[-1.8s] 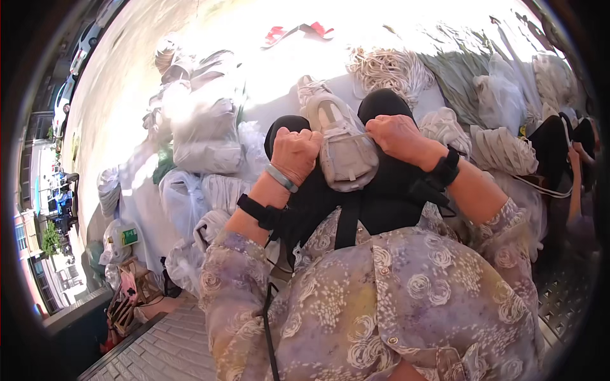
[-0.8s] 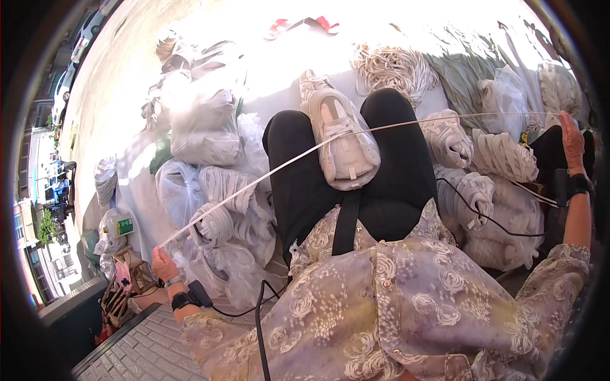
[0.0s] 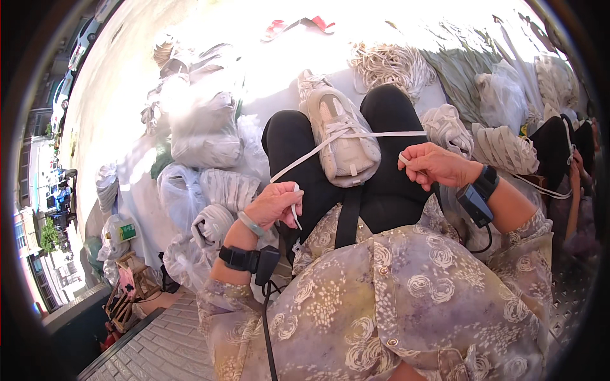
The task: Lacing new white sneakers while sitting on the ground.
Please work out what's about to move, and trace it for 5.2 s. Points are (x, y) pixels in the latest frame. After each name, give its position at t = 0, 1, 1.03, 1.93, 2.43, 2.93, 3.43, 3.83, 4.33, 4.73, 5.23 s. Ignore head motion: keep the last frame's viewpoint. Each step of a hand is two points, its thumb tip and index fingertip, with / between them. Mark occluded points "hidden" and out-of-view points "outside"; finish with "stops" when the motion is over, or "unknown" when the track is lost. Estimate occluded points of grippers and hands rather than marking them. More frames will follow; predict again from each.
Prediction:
white shoelace: (341, 133) (340, 127) (339, 128) (339, 128) (339, 128) (340, 126) (326, 130) (322, 131) (344, 126) stops
left hand: (300, 194)/(299, 202) (312, 138)/(311, 138) (313, 138)/(311, 137) (313, 134)/(305, 123) (316, 131)/(312, 125) (334, 150)/(317, 134) (329, 152)/(323, 147) (324, 150)/(328, 136) (322, 149)/(324, 134) (318, 137)/(313, 130) (312, 135)/(316, 125)
right hand: (404, 162)/(406, 170) (358, 114)/(361, 121) (358, 115)/(361, 122) (358, 126)/(365, 125) (364, 131)/(369, 127) (365, 124)/(365, 123) (337, 143)/(340, 141) (334, 141)/(334, 139) (471, 124)/(471, 124) (463, 159)/(463, 151) (379, 144)/(376, 133)

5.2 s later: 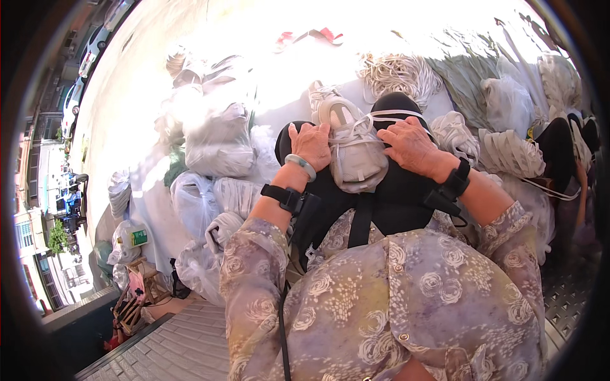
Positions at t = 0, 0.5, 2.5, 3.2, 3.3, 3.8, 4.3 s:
left hand: (324, 144)/(327, 135) (328, 137)/(331, 142) (333, 167)/(330, 165) (260, 208)/(255, 205) (286, 182)/(283, 175) (340, 154)/(335, 146) (343, 153)/(335, 147)
right hand: (387, 152)/(385, 142) (385, 154)/(388, 151) (376, 153)/(374, 132) (370, 122)/(381, 124) (373, 126)/(384, 126) (370, 107)/(364, 111) (376, 138)/(380, 145)

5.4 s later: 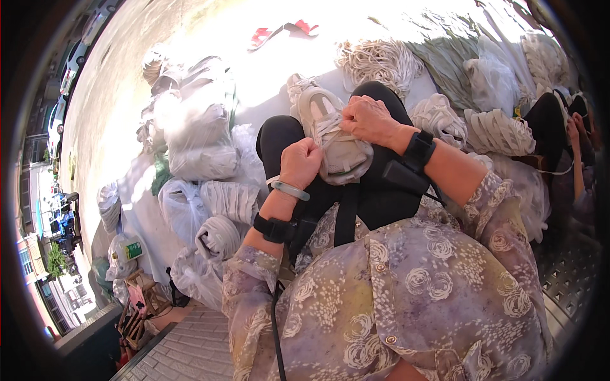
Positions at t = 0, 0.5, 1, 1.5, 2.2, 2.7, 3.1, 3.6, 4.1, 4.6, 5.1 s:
left hand: (319, 149)/(315, 154) (252, 200)/(250, 208) (268, 224)/(265, 229) (330, 171)/(319, 165) (323, 172)/(317, 169) (256, 180)/(254, 167) (220, 204)/(220, 202) (158, 241)/(160, 245) (315, 162)/(314, 169) (304, 123)/(305, 132) (306, 135)/(305, 137)
right hand: (344, 120)/(350, 121) (347, 123)/(349, 123) (362, 138)/(363, 133) (359, 148)/(369, 139) (360, 157)/(364, 148) (393, 135)/(392, 125) (469, 111)/(467, 105) (541, 92)/(542, 93) (367, 147)/(370, 154) (348, 103)/(349, 110) (354, 115)/(354, 119)

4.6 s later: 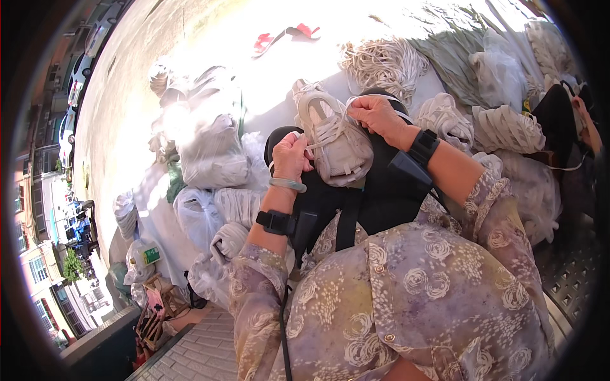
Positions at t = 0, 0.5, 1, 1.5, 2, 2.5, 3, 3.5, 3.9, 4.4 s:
white shoelace: (331, 131) (331, 133) (332, 133) (319, 134) (319, 133) (317, 135) (313, 136) (327, 130) (331, 129) (333, 129)
left hand: (306, 134)/(308, 143) (308, 146)/(308, 149) (308, 143)/(310, 147) (312, 142)/(309, 148) (317, 140)/(311, 144) (330, 158)/(319, 144) (319, 153)/(320, 143) (365, 139)/(362, 134) (361, 156)/(362, 154) (328, 152)/(326, 148)
right hand: (348, 111)/(350, 118) (355, 124)/(356, 127) (352, 131)/(358, 128) (339, 145)/(333, 143) (338, 146)/(327, 139) (334, 146)/(333, 143) (325, 145)/(323, 145) (401, 150)/(401, 150) (381, 155)/(380, 155) (351, 150)/(355, 141)

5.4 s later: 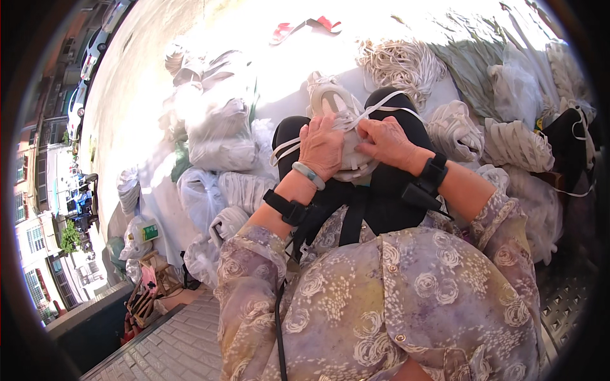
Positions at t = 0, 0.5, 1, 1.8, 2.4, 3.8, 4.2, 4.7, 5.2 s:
left hand: (338, 144)/(339, 138) (347, 139)/(345, 131) (351, 137)/(352, 127) (333, 131)/(326, 126) (334, 130)/(327, 125) (258, 113)/(270, 118) (335, 143)/(324, 138) (332, 150)/(322, 142) (333, 147)/(333, 138)
right hand: (362, 148)/(366, 138) (358, 136)/(356, 131) (358, 136)/(356, 134) (359, 137)/(358, 136) (378, 126)/(374, 122) (433, 132)/(445, 132) (545, 136)/(551, 143) (467, 145)/(472, 140) (396, 141)/(400, 133)

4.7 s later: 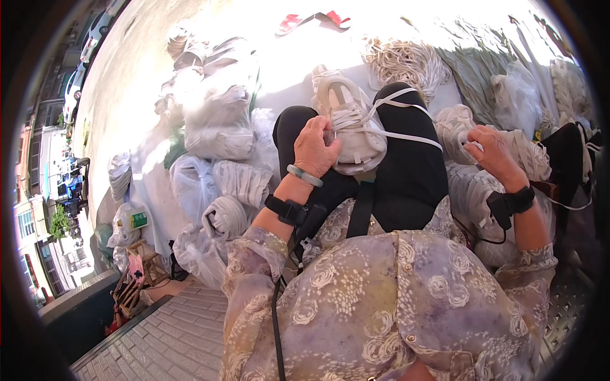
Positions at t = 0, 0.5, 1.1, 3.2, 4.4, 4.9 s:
left hand: (338, 142)/(329, 132) (340, 138)/(340, 130) (335, 137)/(335, 131) (336, 117)/(343, 108) (339, 128)/(339, 109) (324, 133)/(324, 128)
right hand: (473, 148)/(477, 143) (405, 138)/(409, 130) (394, 139)/(402, 133) (392, 131)/(404, 130) (435, 111)/(441, 112) (439, 151)/(440, 140)

